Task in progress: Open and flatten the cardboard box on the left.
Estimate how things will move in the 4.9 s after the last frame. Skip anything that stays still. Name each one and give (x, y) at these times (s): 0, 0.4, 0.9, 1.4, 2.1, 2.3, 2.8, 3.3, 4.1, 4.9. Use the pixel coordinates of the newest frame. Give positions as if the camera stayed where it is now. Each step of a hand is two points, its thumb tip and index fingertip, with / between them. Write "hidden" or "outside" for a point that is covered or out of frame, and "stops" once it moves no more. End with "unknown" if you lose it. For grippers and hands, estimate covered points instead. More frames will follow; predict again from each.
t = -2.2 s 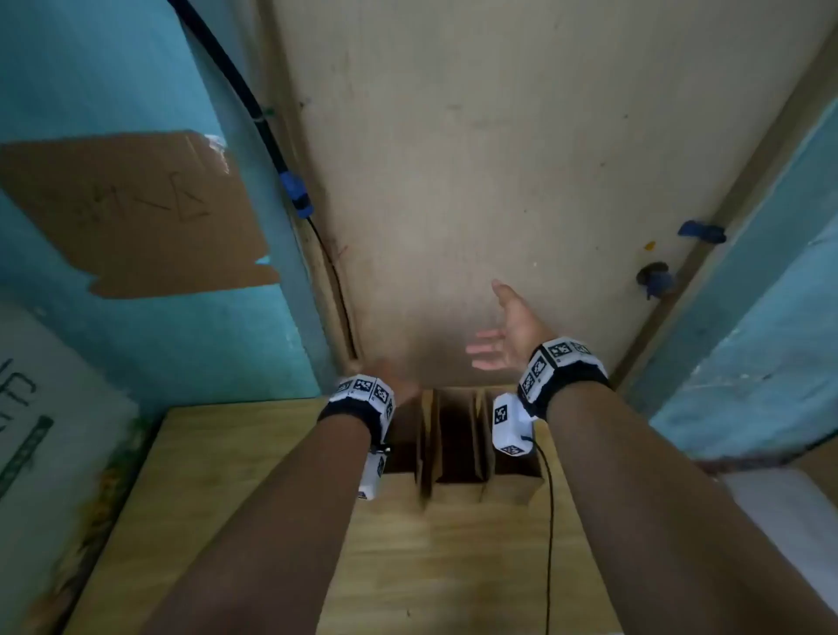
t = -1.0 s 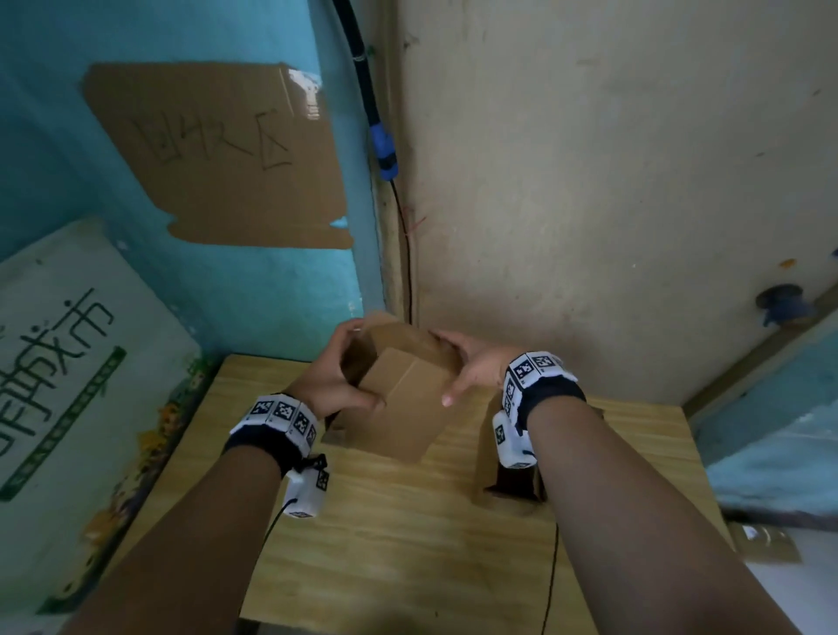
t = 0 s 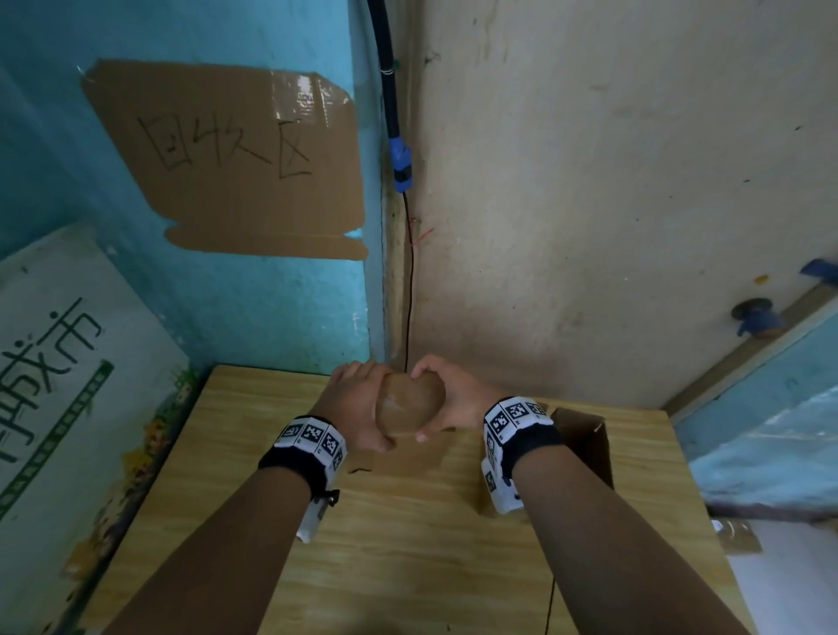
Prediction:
small brown cardboard box: (403, 419) (402, 424) (406, 444) stops
left hand: (396, 450)/(394, 377) (397, 452)/(392, 377) (395, 473)/(394, 401) (393, 477)/(393, 402) (391, 477)/(393, 403) (391, 477)/(394, 404) (391, 479)/(393, 403) (391, 480)/(394, 404) (390, 488)/(392, 409) (386, 487)/(390, 410)
right hand: (418, 444)/(410, 379) (417, 447)/(414, 396) (419, 461)/(414, 407) (418, 447)/(416, 411) (409, 436)/(413, 411) (413, 426)/(412, 412) (418, 421)/(418, 408) (419, 422)/(416, 408) (403, 424)/(407, 429) (419, 410)/(417, 420)

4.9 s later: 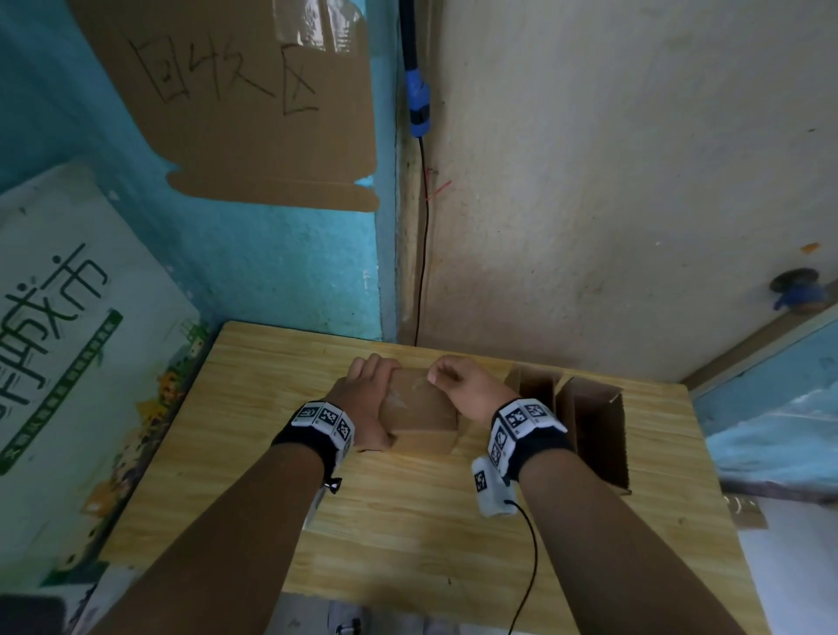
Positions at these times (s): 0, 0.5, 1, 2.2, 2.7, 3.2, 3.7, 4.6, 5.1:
small brown cardboard box: (414, 411) (414, 412) (405, 402) (421, 401) (421, 398) (407, 396) (410, 365) (389, 405) (377, 431)
strip of clear tape: hidden hidden (451, 388) hidden hidden (462, 421) (461, 416) (459, 404) (466, 404)
left hand: (393, 446)/(399, 371) (393, 445)/(400, 371) (374, 438)/(382, 364) (387, 425)/(406, 350) (387, 420)/(403, 346) (371, 418)/(389, 346) (391, 402)/(385, 306) (393, 430)/(441, 366) (386, 453)/(425, 379)
right hand: (428, 371)/(427, 382) (428, 376)/(425, 386) (477, 375)/(470, 363) (472, 424)/(467, 423) (457, 462)/(458, 456) (431, 451)/(445, 450) (432, 415)/(459, 424) (460, 399)/(485, 408) (492, 386)/(499, 372)

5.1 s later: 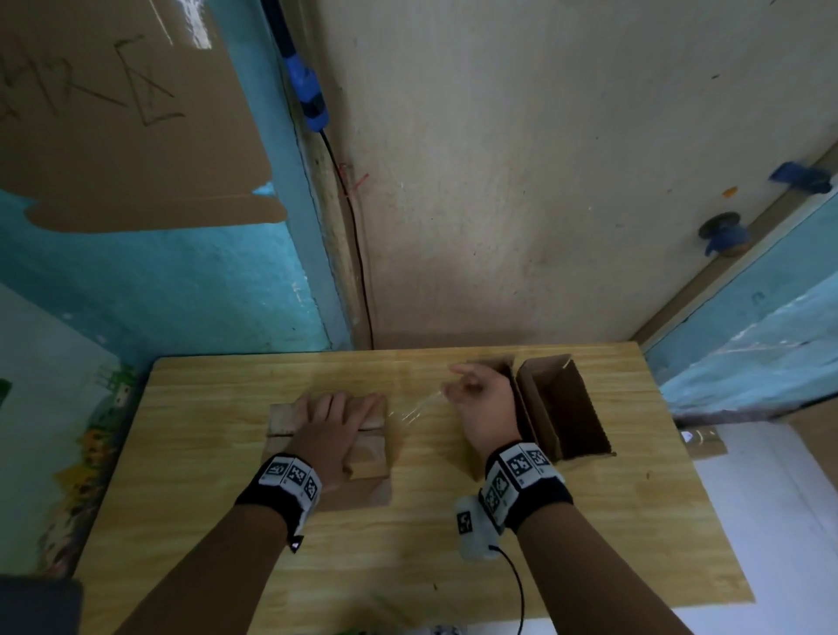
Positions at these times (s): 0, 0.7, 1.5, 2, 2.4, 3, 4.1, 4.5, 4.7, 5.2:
small brown cardboard box: (501, 408) (501, 408) (501, 408) (501, 408) (509, 427) stops
strip of clear tape: (422, 407) (432, 419) (426, 433) hidden hidden hidden hidden (435, 496) stops
right hand: (445, 383)/(451, 367) (452, 418)/(433, 416) (442, 443)/(427, 422) (437, 469)/(430, 456) (451, 466)/(443, 435) (429, 523)/(408, 489) (442, 512)/(462, 488) (437, 509)/(448, 471) (438, 510)/(447, 466) (440, 506)/(432, 465)

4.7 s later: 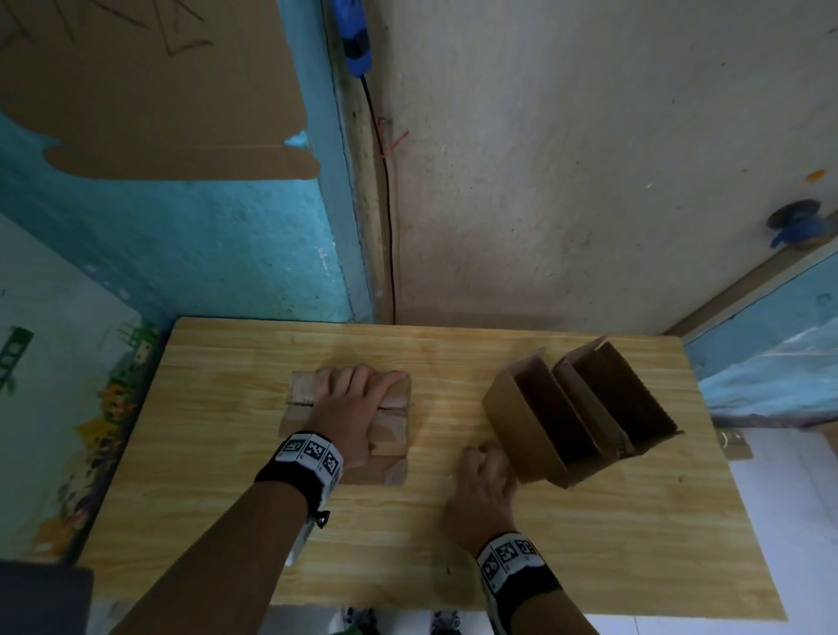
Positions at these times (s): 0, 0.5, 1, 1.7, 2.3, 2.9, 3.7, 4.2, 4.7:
small brown cardboard box: (351, 427) (352, 427) (353, 429) (389, 407) (364, 422) (376, 443) (409, 428) (374, 446) (324, 454)
left hand: (365, 453)/(400, 372) (366, 456)/(400, 373) (369, 455)/(400, 369) (392, 447)/(394, 365) (429, 456)/(415, 434) (379, 492)/(358, 443) (340, 436)/(313, 366) (326, 422)/(296, 342) (276, 462)/(269, 463)
right hand: (457, 496)/(468, 451) (458, 491)/(452, 450) (434, 454)/(445, 407) (403, 455)/(428, 374) (402, 458)/(421, 377) (405, 479)/(436, 383) (442, 411)/(435, 408) (412, 432)/(412, 436) (394, 412)/(400, 414)

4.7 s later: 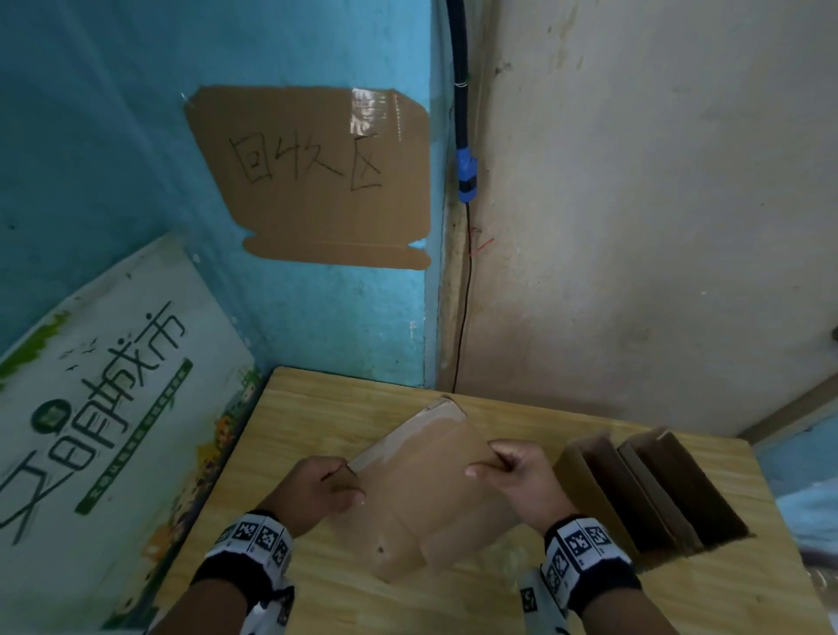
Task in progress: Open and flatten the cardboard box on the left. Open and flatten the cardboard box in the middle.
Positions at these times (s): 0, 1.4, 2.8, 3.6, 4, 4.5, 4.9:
small brown cardboard box: (419, 488) (300, 434) (296, 429) stops
small brown cardboard box: (611, 501) (611, 501) (611, 501) (611, 501) (611, 499) (549, 485) (518, 494)
left hand: (359, 500)/(354, 499) (333, 505)/(347, 437) (351, 466)/(338, 420) (472, 455)/(471, 435) (608, 479)/(566, 461) (501, 448)/(531, 433) (479, 448)/(498, 428)
right hand: (468, 467)/(472, 470) (498, 467)/(485, 470) (586, 427)/(572, 415) (660, 422)/(653, 409) (710, 449)/(699, 443) (666, 456)/(660, 443) (590, 491)/(581, 428)

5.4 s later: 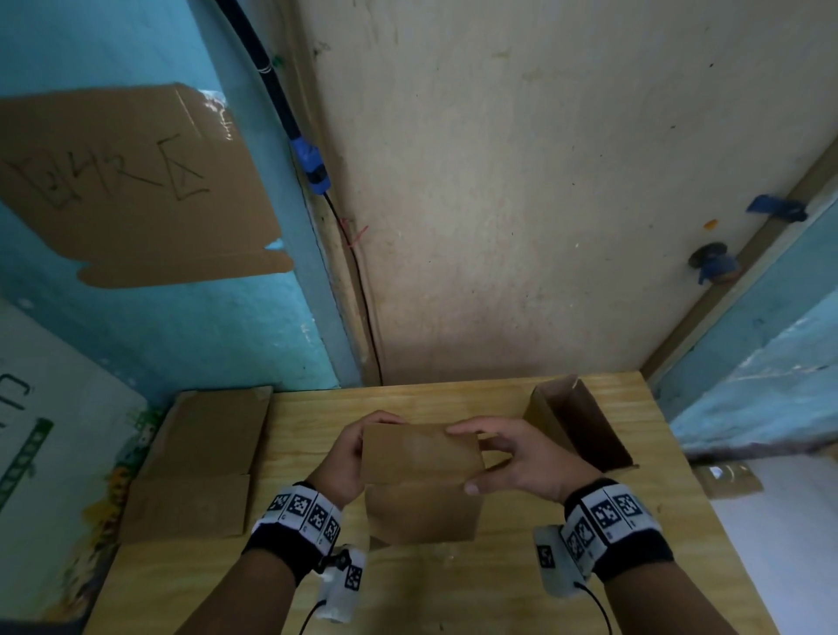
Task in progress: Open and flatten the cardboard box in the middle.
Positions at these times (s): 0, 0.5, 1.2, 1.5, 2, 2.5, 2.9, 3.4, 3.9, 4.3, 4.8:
small brown cardboard box: (422, 482) (422, 456) (426, 446) (429, 441) (425, 437) (425, 436) (425, 435) (423, 430) (410, 429) (405, 428) (403, 447)
strip of clear tape: hidden hidden hidden hidden (422, 433) (422, 433) (419, 436) (425, 434) (456, 415) (458, 420) (443, 447)
left hand: (388, 435)/(403, 428) (388, 415)/(399, 386) (423, 487)/(416, 405) (422, 481)/(420, 403) (416, 473)/(414, 409) (415, 468)/(413, 408) (414, 470)/(416, 415) (415, 461)/(416, 405) (409, 468)/(396, 398) (401, 467)/(381, 405) (408, 483)/(384, 381)
right hand: (464, 492)/(446, 430) (455, 490)/(449, 432) (451, 474)/(435, 426) (450, 475)/(427, 417) (446, 473)/(434, 420) (444, 474)/(425, 418) (420, 442)/(418, 418) (420, 432)/(419, 428) (467, 394)/(465, 407) (466, 402)/(471, 407) (450, 398)/(452, 405)

